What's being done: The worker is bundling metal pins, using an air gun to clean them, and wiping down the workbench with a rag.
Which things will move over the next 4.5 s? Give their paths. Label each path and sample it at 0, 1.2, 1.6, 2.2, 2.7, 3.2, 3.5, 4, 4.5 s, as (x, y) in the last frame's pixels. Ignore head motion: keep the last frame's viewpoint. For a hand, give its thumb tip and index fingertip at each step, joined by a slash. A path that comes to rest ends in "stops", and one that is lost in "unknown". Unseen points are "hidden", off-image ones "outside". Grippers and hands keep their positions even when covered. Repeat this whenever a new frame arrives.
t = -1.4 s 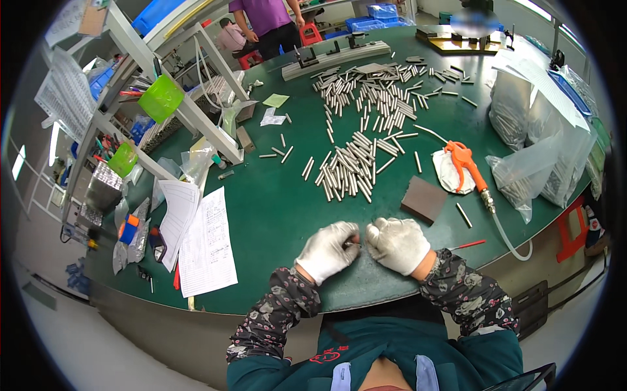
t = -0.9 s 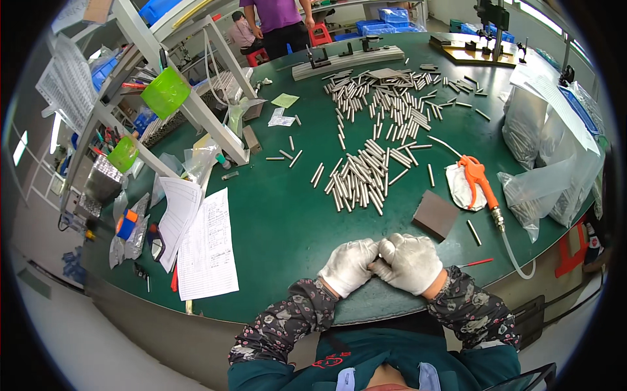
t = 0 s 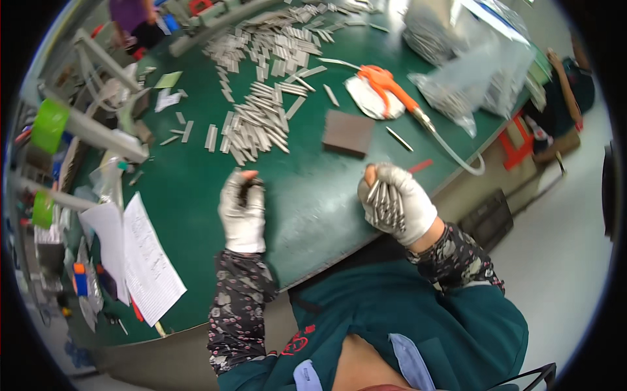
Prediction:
bundle of metal pins: (385, 205) (457, 26) (489, 61) (455, 46) hidden hidden hidden hidden hidden
clear plastic bag of pins: (453, 90) (453, 90) (461, 81) (453, 90) (458, 93) (462, 84) (464, 76) (467, 87) (467, 87)
left hand: (252, 188)/(243, 171) (428, 55)/(469, 45) (433, 52)/(465, 42) (432, 56)/(443, 50) (438, 55)/(443, 47) (432, 43)/(442, 40) (434, 24)/(442, 22) (307, 85)/(330, 51) (225, 227)/(222, 201)
right hand: (376, 166)/(366, 175) (467, 14)/(460, 15) (482, 34)/(482, 39) (458, 28)/(452, 31) (450, 72)/(452, 71) (479, 60)/(474, 70) (499, 65)/(500, 64) (461, 137)/(460, 125) (407, 148)/(411, 148)

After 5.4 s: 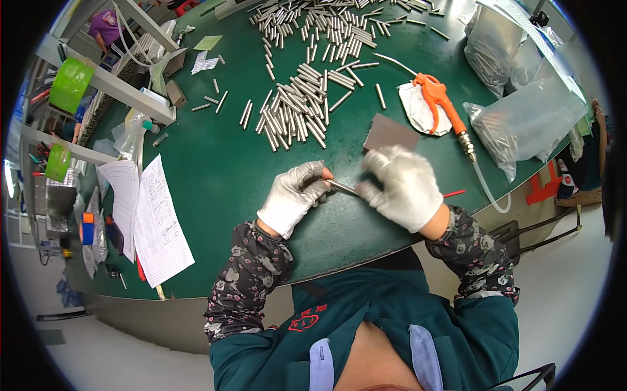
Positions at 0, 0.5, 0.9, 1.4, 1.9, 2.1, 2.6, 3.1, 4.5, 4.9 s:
single metal pin: (343, 187) (340, 183) (337, 179) (319, 159) (315, 165) (316, 165) (318, 164) hidden (167, 151) (167, 151)
brown sanding block: (390, 135) (354, 172) (383, 150) (396, 150) (396, 150) (396, 150) (396, 150) (396, 150) (416, 96) (460, 58)
orange air gun: (437, 98) (437, 98) (437, 98) (437, 98) (437, 98) (437, 98) (437, 98) (437, 98) (437, 98) (424, 80)
white rag: (422, 109) (422, 109) (422, 109) (422, 109) (422, 109) (422, 109) (422, 109) (422, 109) hidden (408, 104)
left hand: (328, 186)/(330, 174) (326, 182)/(328, 176) (318, 174)/(322, 167) (309, 166)/(309, 157) (318, 171)/(310, 156) (321, 172)/(312, 158) (323, 170)/(313, 156) (239, 145)/(232, 136) (304, 156)/(264, 107) (315, 143)/(279, 97)
right hand: (366, 187)/(371, 167) (367, 193)/(356, 151) (377, 181)/(379, 136) (327, 164)/(324, 153) (326, 174)/(321, 166) (325, 174)/(321, 165) (325, 174)/(320, 162) (337, 176)/(331, 165) (424, 127)/(425, 94) (401, 127)/(409, 84)

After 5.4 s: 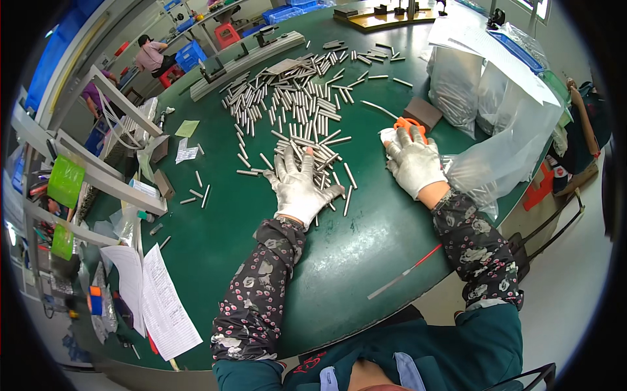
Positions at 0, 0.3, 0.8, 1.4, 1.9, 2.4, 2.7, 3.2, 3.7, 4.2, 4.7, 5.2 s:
heap of metal pins: (312, 162) (324, 133) (344, 110) (352, 107) (352, 107) (354, 108) (351, 112) (351, 112) (336, 108) (335, 114) stops
white rag: (390, 140) (389, 137) (391, 136) (391, 134) (390, 135) (391, 136) (387, 136) (403, 148) stops
red-handled needle file: (406, 272) (406, 272) (406, 272) (406, 272) (406, 272) (406, 272) (406, 272) (406, 272) (406, 272) (406, 272) (406, 272) (407, 233)
left hand: (338, 192)/(307, 150) (362, 164)/(331, 127) (384, 126)/(352, 103) (235, 175)/(205, 162) (244, 161)/(221, 153) (349, 120)/(318, 104) (335, 121)/(315, 97) (246, 325)/(217, 291) (239, 337)/(209, 310) (238, 339)/(208, 312) (228, 345)/(206, 329) (204, 334)/(181, 329)
right hand: (392, 163)/(388, 142) (391, 164)/(388, 143) (390, 164)/(388, 139) (397, 157)/(393, 139) (397, 160)/(393, 141) (398, 161)/(392, 142) (393, 160)/(389, 143) (352, 236)/(343, 217) (344, 139)/(345, 131) (362, 131)/(360, 123) (402, 235)/(390, 226) (437, 223)/(438, 220)

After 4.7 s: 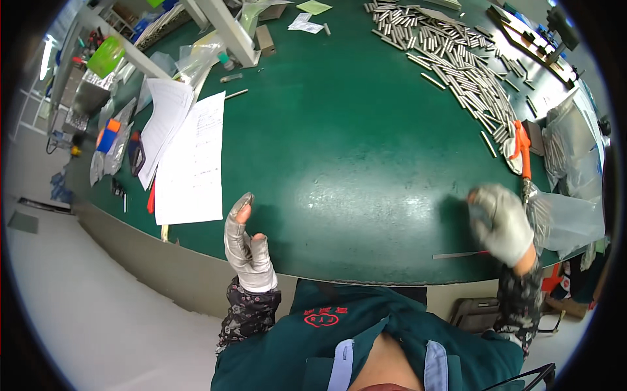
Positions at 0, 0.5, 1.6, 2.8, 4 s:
white rag: (512, 154) (512, 154) (512, 154) (509, 142) (514, 118)
red-handled needle file: (462, 254) (482, 218) (488, 201) (496, 205) (496, 205)
handwritten paper form: (193, 164) (192, 164) (179, 166) (171, 170) (171, 170)
left hand: (262, 238)/(243, 207) (222, 213)/(200, 195) (174, 197)/(160, 189) (245, 225)/(222, 193) (245, 229)/(216, 196)
right hand: (483, 220)/(482, 205) (496, 232)/(500, 230) (501, 218)/(503, 214) (512, 165)/(513, 163) (527, 126)/(523, 120)

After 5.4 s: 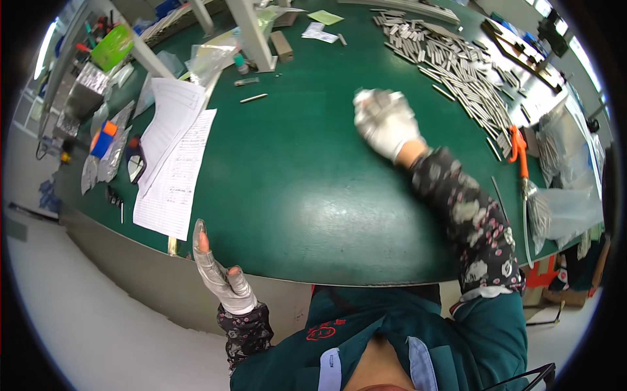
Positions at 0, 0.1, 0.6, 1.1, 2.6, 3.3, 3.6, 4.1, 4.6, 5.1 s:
white rag: (372, 106) (275, 199) (246, 219) (258, 119) (233, 188) (238, 239) (351, 143) (375, 256) (484, 215) (434, 198)
right hand: (350, 129)/(347, 120) (294, 196)/(287, 183) (266, 200)/(253, 191) (260, 136)/(249, 120) (251, 198)/(229, 183) (263, 249)/(241, 231) (351, 179)/(346, 162) (390, 263)/(382, 250) (470, 240)/(472, 219) (433, 231)/(428, 211)

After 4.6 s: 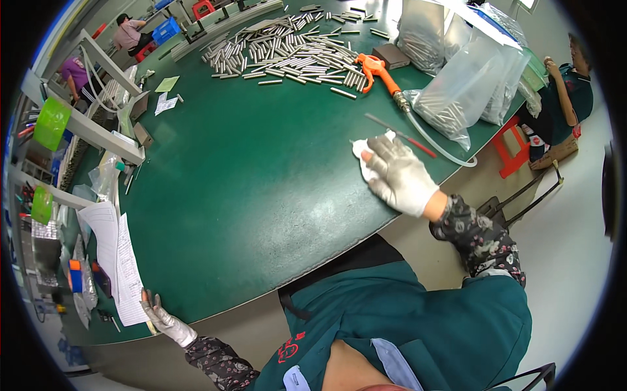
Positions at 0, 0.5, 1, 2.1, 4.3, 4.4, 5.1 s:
white rag: (369, 158) (300, 179) (239, 136) (167, 280) (233, 159) (224, 197) (312, 198)
left hand: (151, 310)/(142, 295) (158, 309)/(144, 296) (160, 311)/(146, 297) (169, 316)/(156, 297) (161, 314)/(153, 300) (161, 314)/(153, 300) (161, 309)/(152, 298)
right hand: (367, 191)/(355, 171) (317, 208)/(299, 194) (236, 163)/(237, 159) (178, 280)/(161, 276) (265, 236)/(231, 213) (264, 255)/(227, 233) (333, 268)/(304, 232)

